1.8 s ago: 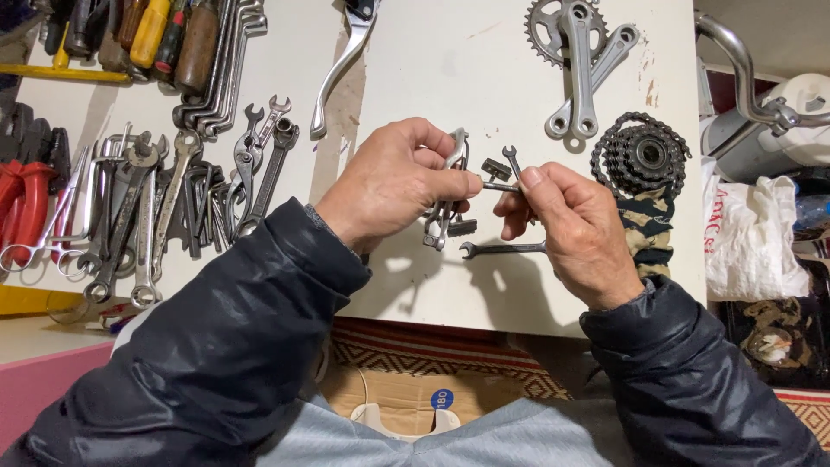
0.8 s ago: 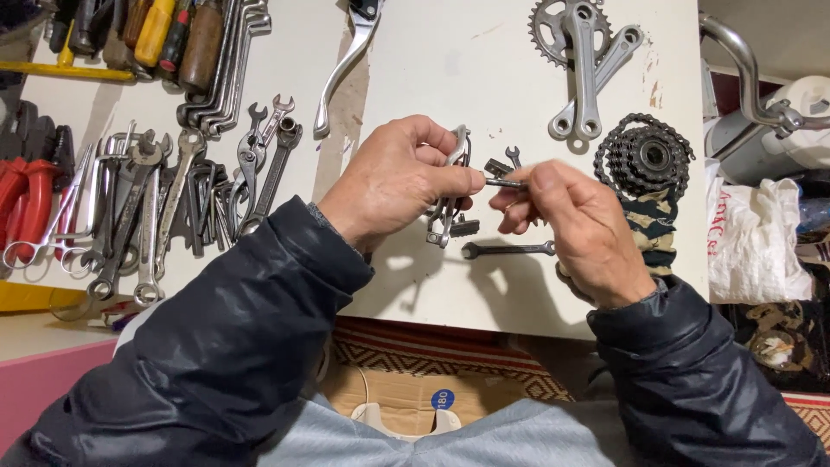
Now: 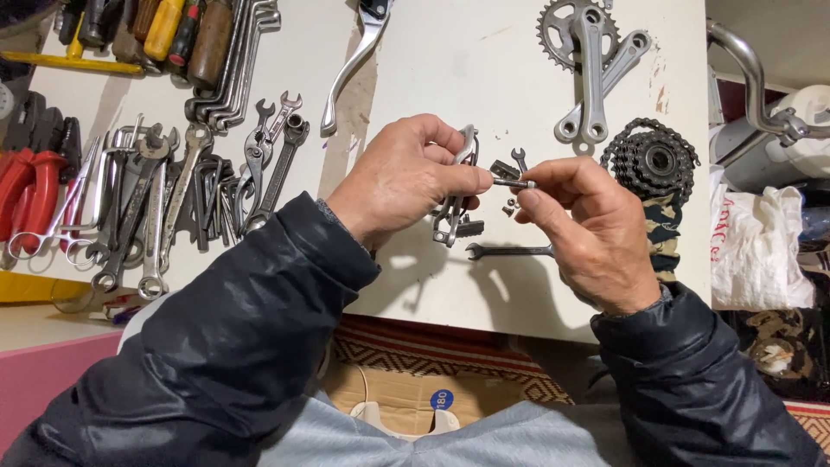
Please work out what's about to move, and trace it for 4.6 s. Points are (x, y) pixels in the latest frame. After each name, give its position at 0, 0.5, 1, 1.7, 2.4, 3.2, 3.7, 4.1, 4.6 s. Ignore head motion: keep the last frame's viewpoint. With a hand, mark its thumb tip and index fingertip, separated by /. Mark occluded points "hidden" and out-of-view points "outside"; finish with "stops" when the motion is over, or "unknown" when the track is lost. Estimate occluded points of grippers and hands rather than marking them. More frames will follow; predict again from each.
silver bicycle brake caliper: (459, 189) (457, 190) (457, 189) (456, 191) (458, 191) (457, 194) (458, 151) (465, 150) (449, 194)
small dark cap nut: (529, 184) (528, 185) (528, 185) (523, 185) (526, 187) (527, 188) (506, 188) (503, 190) (505, 197)
left hand: (480, 181)/(468, 155) (477, 181)/(468, 155) (477, 181)/(468, 155) (477, 183)/(469, 157) (480, 183)/(471, 158) (493, 184)/(472, 171) (483, 188)/(475, 171) (483, 193)/(474, 183) (483, 193)/(484, 190)
right hand: (526, 204)/(528, 182) (529, 204)/(529, 182) (523, 205)/(527, 180) (529, 196)/(523, 187) (532, 201)/(526, 187) (525, 204)/(527, 183) (516, 196)/(509, 183) (520, 187)/(511, 183) (505, 211)/(511, 202)

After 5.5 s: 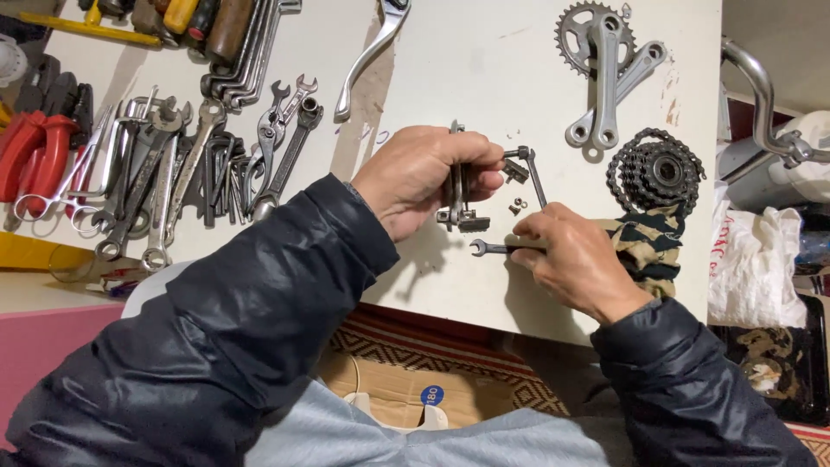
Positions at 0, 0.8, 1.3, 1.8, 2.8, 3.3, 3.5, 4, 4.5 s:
silver bicycle brake caliper: (458, 184) (458, 177) (464, 183) (465, 178) (462, 165) (467, 145) (485, 160) (494, 162) (471, 185)
dark open-ended wrench: (511, 249) (535, 226) (549, 184) (548, 185) (548, 200) (608, 166) (622, 138) (618, 135) (664, 152)
small dark cap nut: (523, 152) (523, 139) (530, 135) (534, 141) (531, 139) (534, 156) (546, 188) (558, 201) (546, 191)
left hand: (489, 156)/(490, 156) (491, 140)/(489, 144) (493, 133)/(501, 144) (499, 137)/(500, 146) (502, 139)/(484, 141) (512, 159)/(493, 159) (523, 190)/(502, 185) (536, 199)/(515, 185) (522, 185)/(506, 176)
right hand: (521, 257)/(517, 234) (534, 232)/(530, 222) (543, 191)/(554, 165) (540, 190)/(550, 163) (546, 197)/(542, 165) (613, 199)/(617, 160) (623, 140)/(613, 112) (639, 101)/(615, 112) (699, 130)/(695, 121)

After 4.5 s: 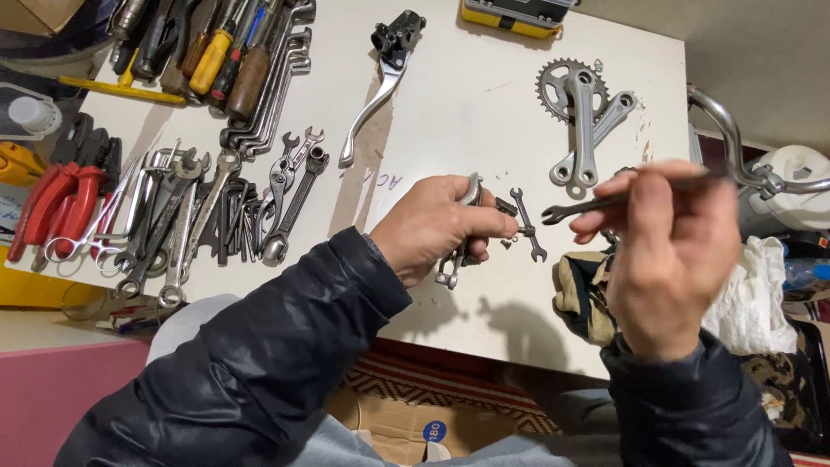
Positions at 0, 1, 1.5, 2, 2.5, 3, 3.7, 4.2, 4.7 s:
silver bicycle brake caliper: (463, 227) (456, 227) (461, 227) (495, 227) (460, 222) (459, 223) (462, 225) (483, 211) (456, 221)
dark open-ended wrench: (622, 197) (536, 284) (554, 264) (545, 209) (612, 236) (554, 269) (558, 256) (554, 191) (600, 222)
small dark cap nut: (529, 231) (521, 222) (518, 230) (531, 262) (520, 223) (527, 223) (522, 224) (532, 242) (518, 212)
left hand: (507, 225)/(493, 218) (499, 214)/(496, 221) (504, 228)/(486, 218) (513, 265)/(499, 248) (501, 216)/(485, 209) (497, 223)/(482, 212) (501, 225)/(490, 217) (515, 239)/(496, 227) (496, 206)/(495, 213)
right hand: (650, 179)/(647, 171) (519, 282)/(533, 281) (540, 264)/(553, 254) (550, 179)/(534, 187) (600, 241)/(622, 227) (528, 275)/(542, 257) (537, 256)/(539, 242) (561, 160)/(543, 169) (593, 225)/(598, 204)

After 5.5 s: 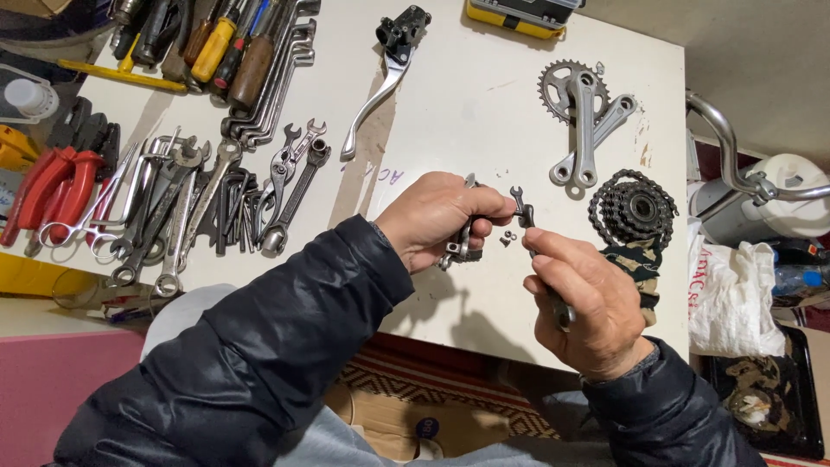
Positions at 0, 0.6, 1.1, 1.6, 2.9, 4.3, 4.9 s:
silver bicycle brake caliper: (463, 223) (482, 208) (490, 213) (469, 220) (493, 216) (431, 149) (451, 155)
dark open-ended wrench: (546, 269) (592, 216) (578, 208) (641, 237) (594, 205) (422, 267) (419, 272)
small dark cap nut: (527, 211) (532, 234) (541, 250) (537, 214) (535, 248) (466, 107) (497, 121)
left hand: (502, 213)/(489, 209) (514, 233)/(499, 218) (524, 246)/(510, 228) (508, 203)/(512, 210) (515, 247)/(503, 234) (419, 103)/(428, 101) (457, 122)/(464, 115)
right hand: (530, 276)/(534, 258) (593, 213)/(583, 201) (605, 170)/(580, 177) (638, 243)/(650, 220) (601, 188)/(591, 185) (419, 278)/(413, 267) (475, 237)/(498, 200)

